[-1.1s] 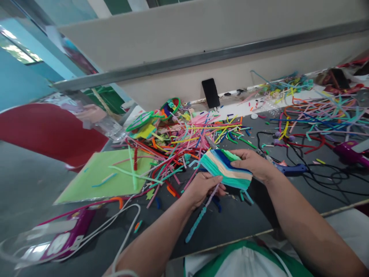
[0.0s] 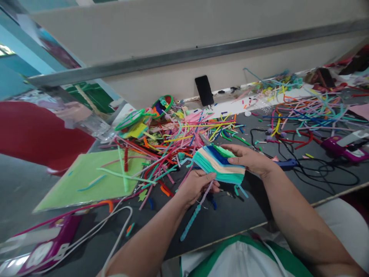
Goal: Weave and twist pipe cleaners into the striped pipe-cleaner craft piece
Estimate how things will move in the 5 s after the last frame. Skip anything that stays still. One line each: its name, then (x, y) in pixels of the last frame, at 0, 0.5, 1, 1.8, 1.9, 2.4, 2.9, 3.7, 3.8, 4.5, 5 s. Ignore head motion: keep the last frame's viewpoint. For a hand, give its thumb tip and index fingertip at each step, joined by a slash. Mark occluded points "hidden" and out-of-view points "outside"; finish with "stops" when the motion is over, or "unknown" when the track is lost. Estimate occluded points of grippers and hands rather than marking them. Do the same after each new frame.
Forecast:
striped pipe-cleaner craft piece: (219, 165) (227, 173) (228, 175) (199, 149) (196, 148) (195, 148) (207, 144) (221, 167) (219, 166) (201, 175) (201, 177)
left hand: (218, 174)/(217, 183) (223, 180)/(223, 190) (226, 182)/(223, 191) (200, 159)/(202, 165) (197, 159)/(199, 164) (197, 159)/(199, 164) (196, 158)/(215, 162) (241, 161)/(243, 156) (238, 157)/(238, 154) (223, 154)/(221, 158) (225, 158)/(220, 161)
right hand: (229, 162)/(220, 147) (225, 161)/(217, 151) (224, 170)/(215, 155) (228, 146)/(222, 145) (225, 153)/(220, 150) (219, 156)/(220, 158) (231, 151)/(230, 151) (236, 161)/(235, 163) (236, 160)/(234, 162) (226, 162)/(223, 161) (230, 161)/(224, 164)

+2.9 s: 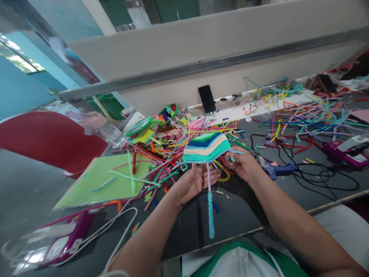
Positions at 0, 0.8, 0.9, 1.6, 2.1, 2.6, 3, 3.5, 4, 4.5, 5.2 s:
striped pipe-cleaner craft piece: (206, 148) (218, 169) (217, 168) (200, 176) (200, 178) (201, 179) (200, 177) (199, 175) (208, 163) (239, 131) (241, 130)
left hand: (197, 161)/(215, 165) (236, 164)/(239, 159) (234, 160)/(235, 158) (221, 157)/(219, 161) (222, 161)/(219, 164) (224, 161)/(221, 164) (219, 159)/(218, 161) (217, 155)/(220, 151) (217, 139)/(217, 136) (214, 138)/(216, 141) (217, 141)/(220, 141)
right hand: (228, 155)/(228, 154) (233, 164)/(232, 166) (232, 163)/(231, 165) (224, 165)/(222, 165) (227, 164)/(222, 167) (226, 168)/(225, 176) (221, 167)/(221, 173) (221, 160)/(219, 165) (224, 157)/(225, 160) (255, 137)/(253, 136) (258, 136)/(256, 137)

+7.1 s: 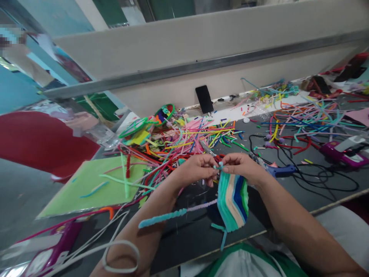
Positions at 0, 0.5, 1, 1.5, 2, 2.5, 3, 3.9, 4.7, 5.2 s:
striped pipe-cleaner craft piece: (232, 200) (235, 204) (234, 204) (234, 204) (232, 208) (231, 206) (234, 205) (237, 208) (236, 201) (234, 201)
left hand: (221, 172)/(217, 170) (221, 168)/(215, 175) (222, 167)/(215, 173) (217, 170)/(214, 172) (218, 182)/(214, 181) (213, 180)/(206, 184) (219, 173)/(214, 184) (221, 182)/(217, 186) (223, 176)/(221, 176) (225, 171)/(222, 172)
right hand: (223, 170)/(222, 166) (221, 171)/(220, 170) (221, 171)/(221, 170) (220, 171)/(222, 171) (218, 176)/(220, 177) (217, 176)/(220, 176) (221, 173)/(223, 174) (223, 175)/(223, 174) (224, 170)/(225, 164) (223, 166)/(227, 159)

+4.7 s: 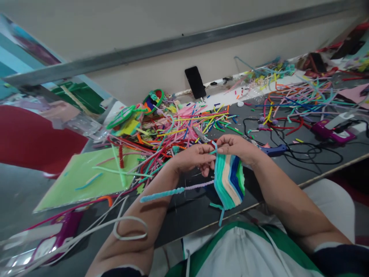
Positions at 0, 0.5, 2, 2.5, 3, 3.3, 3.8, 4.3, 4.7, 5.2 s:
striped pipe-cleaner craft piece: (229, 180) (228, 180) (206, 139) (186, 132) (193, 133) (197, 133) (203, 131) (196, 144) (196, 143) (192, 142)
left hand: (216, 158)/(215, 159) (218, 153)/(215, 155) (188, 140)/(189, 137) (171, 142)/(173, 138) (180, 142)/(181, 137) (183, 143)/(185, 137) (184, 156)/(184, 135) unknown
right hand: (217, 152)/(218, 147) (216, 149)/(220, 142) (223, 147)/(217, 138) (228, 129)/(220, 129) (214, 137)/(212, 139) (213, 136)/(210, 139) (217, 133)/(214, 135) (208, 144)/(207, 145) (208, 143)/(207, 145) (204, 150)/(202, 149)

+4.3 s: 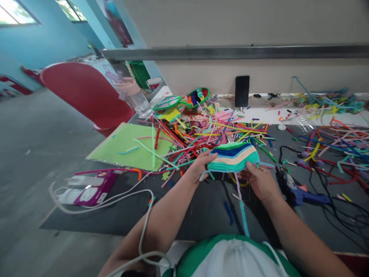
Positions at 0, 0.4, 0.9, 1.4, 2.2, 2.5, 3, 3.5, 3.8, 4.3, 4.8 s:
striped pipe-cleaner craft piece: (232, 158) (233, 158) (230, 155) (233, 155) (257, 141) (257, 141) (265, 141) (275, 140) (279, 141) (275, 143) (276, 143)
right hand: (247, 164)/(243, 163) (246, 163)/(243, 163) (243, 170)/(238, 166) (240, 176)/(237, 171) (258, 161)/(259, 156) (258, 162)/(259, 156) (267, 160)/(267, 157) (276, 160)/(275, 158) (278, 161)/(276, 158) (274, 163)/(274, 160) (275, 163)/(275, 161)

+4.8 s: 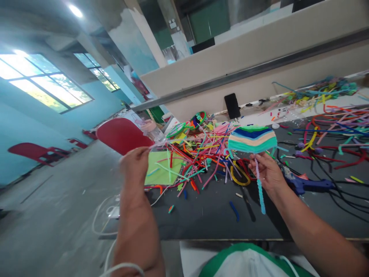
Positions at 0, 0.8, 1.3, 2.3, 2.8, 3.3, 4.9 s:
striped pipe-cleaner craft piece: (253, 140) (250, 141) (254, 140) (252, 141) (253, 141) (255, 140) (261, 138)
left hand: (143, 150)/(143, 148) (195, 169)/(197, 168) (211, 159)/(213, 160) (218, 162)/(216, 167) (204, 149)/(205, 152) unknown
right hand: (255, 156)/(257, 155) (254, 157)/(255, 155) (255, 155)/(257, 154) (250, 158)/(253, 156) (253, 157)/(255, 155) (256, 156)/(257, 154) (262, 153)/(263, 152)

